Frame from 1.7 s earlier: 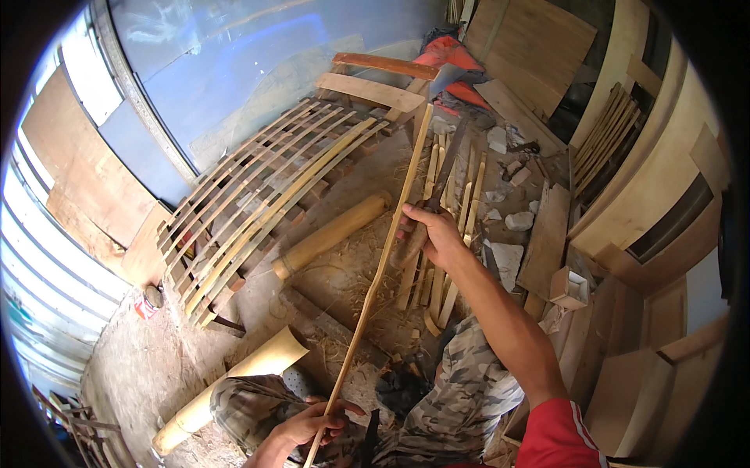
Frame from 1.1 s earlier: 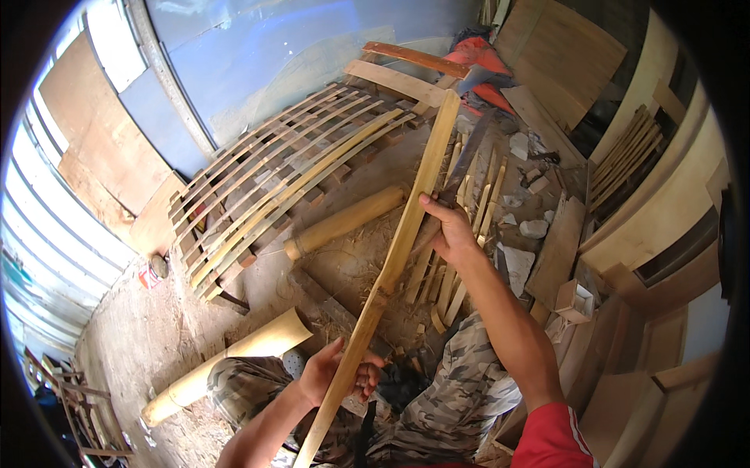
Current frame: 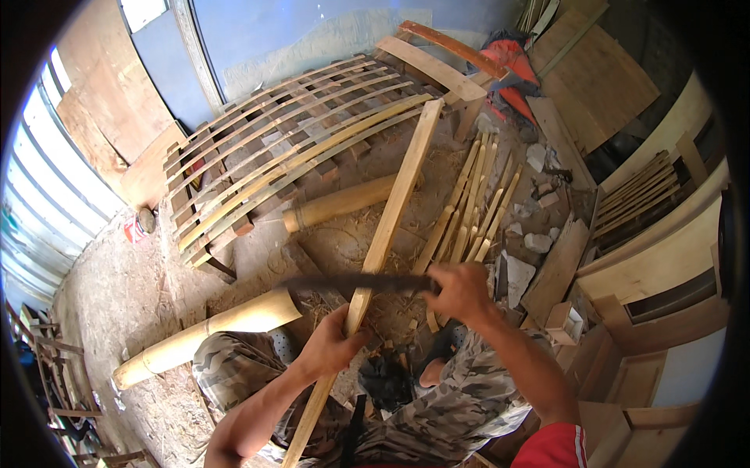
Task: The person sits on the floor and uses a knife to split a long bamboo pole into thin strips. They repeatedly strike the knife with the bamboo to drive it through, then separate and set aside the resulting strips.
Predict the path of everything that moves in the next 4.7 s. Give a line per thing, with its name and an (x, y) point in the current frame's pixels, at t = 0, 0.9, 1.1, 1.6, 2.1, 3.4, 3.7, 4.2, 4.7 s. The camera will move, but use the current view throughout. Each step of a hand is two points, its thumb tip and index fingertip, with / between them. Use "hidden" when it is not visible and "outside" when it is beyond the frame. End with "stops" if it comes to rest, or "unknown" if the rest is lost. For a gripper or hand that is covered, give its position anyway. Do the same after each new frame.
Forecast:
long flat bamboo strip: (368, 281) (377, 297) (377, 294) (383, 293) (382, 292) (394, 295) (397, 292) (392, 306) (391, 304)
dark-bladed machete: (369, 282) (374, 275) (371, 284) (404, 267) (381, 290) (450, 220) (451, 213) (488, 203) (501, 194)
left hand: (373, 332)/(366, 320) (376, 341)/(367, 329) (375, 343)/(366, 331) (369, 346)/(363, 332) (371, 342)/(362, 330) (363, 364)/(354, 353) (362, 365)/(352, 354) (345, 380)/(338, 368) (355, 372)/(347, 363)
right hand: (427, 290)/(438, 280) (423, 274)/(436, 267) (429, 282)/(441, 274) (450, 274)/(457, 268) (441, 279)/(449, 274) (481, 254)/(484, 250) (486, 248)/(488, 244) (506, 239)/(512, 235) (517, 237)/(524, 238)

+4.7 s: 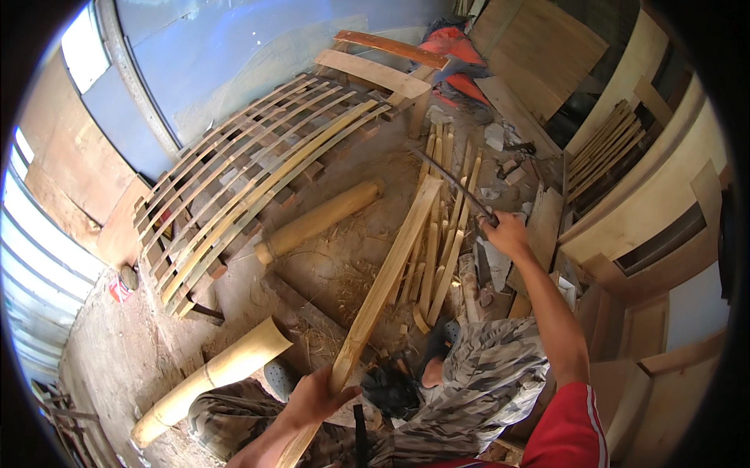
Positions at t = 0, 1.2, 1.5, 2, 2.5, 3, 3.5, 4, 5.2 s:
long flat bamboo strip: (368, 318) (347, 305) (351, 304) (346, 313) (352, 317) (351, 319) (359, 321) (362, 315) (353, 317)
dark-bladed machete: (457, 185) (336, 322) (338, 312) (332, 304) (344, 277) (351, 271) (372, 255) (383, 276) (366, 273)
left hand: (348, 390)/(339, 383) (351, 350)/(353, 335) (355, 350)/(357, 335) (358, 347)/(357, 338) (360, 351)/(360, 341) (357, 360)/(356, 345) (361, 368)/(360, 354) (358, 377)/(356, 362) (340, 387)/(340, 377)
right hand: (482, 225)/(491, 223) (385, 318)/(395, 309) (390, 310)/(396, 301) (384, 310)/(393, 303) (388, 303)/(396, 296) (392, 302)/(399, 297) (402, 290)/(407, 288) (411, 287)/(415, 278) (398, 268)/(405, 261)

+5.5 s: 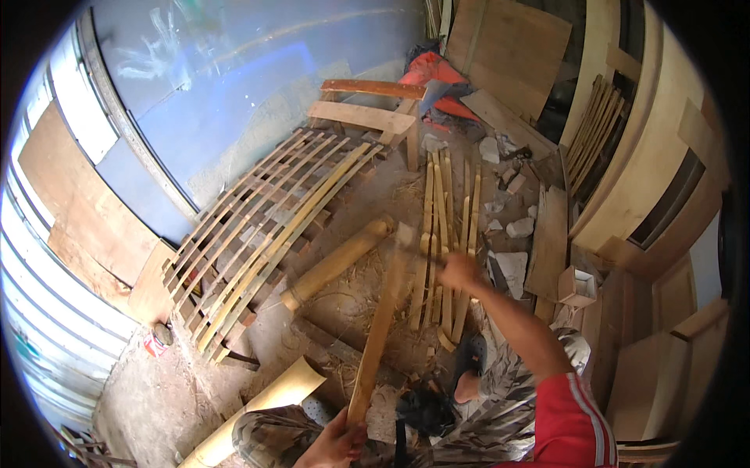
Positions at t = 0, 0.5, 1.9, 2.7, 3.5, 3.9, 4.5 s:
long flat bamboo strip: (375, 345) (355, 348) (352, 324) (359, 342) stops
dark-bladed machete: (416, 254) (485, 222) (345, 338) (344, 357) (360, 287) (370, 286) (387, 267)
left hand: (365, 425)/(365, 412) (355, 435)/(359, 426) (364, 349)/(367, 348) (368, 358)/(371, 352) (372, 370)/(375, 361) (370, 383)/(376, 370) (362, 388)/(367, 372)
right hand: (432, 283)/(438, 281) (484, 234)/(489, 244) (397, 341)/(402, 327) (391, 337)/(401, 327) (405, 303)/(411, 296) (415, 296)/(421, 290) (422, 289)/(430, 283)

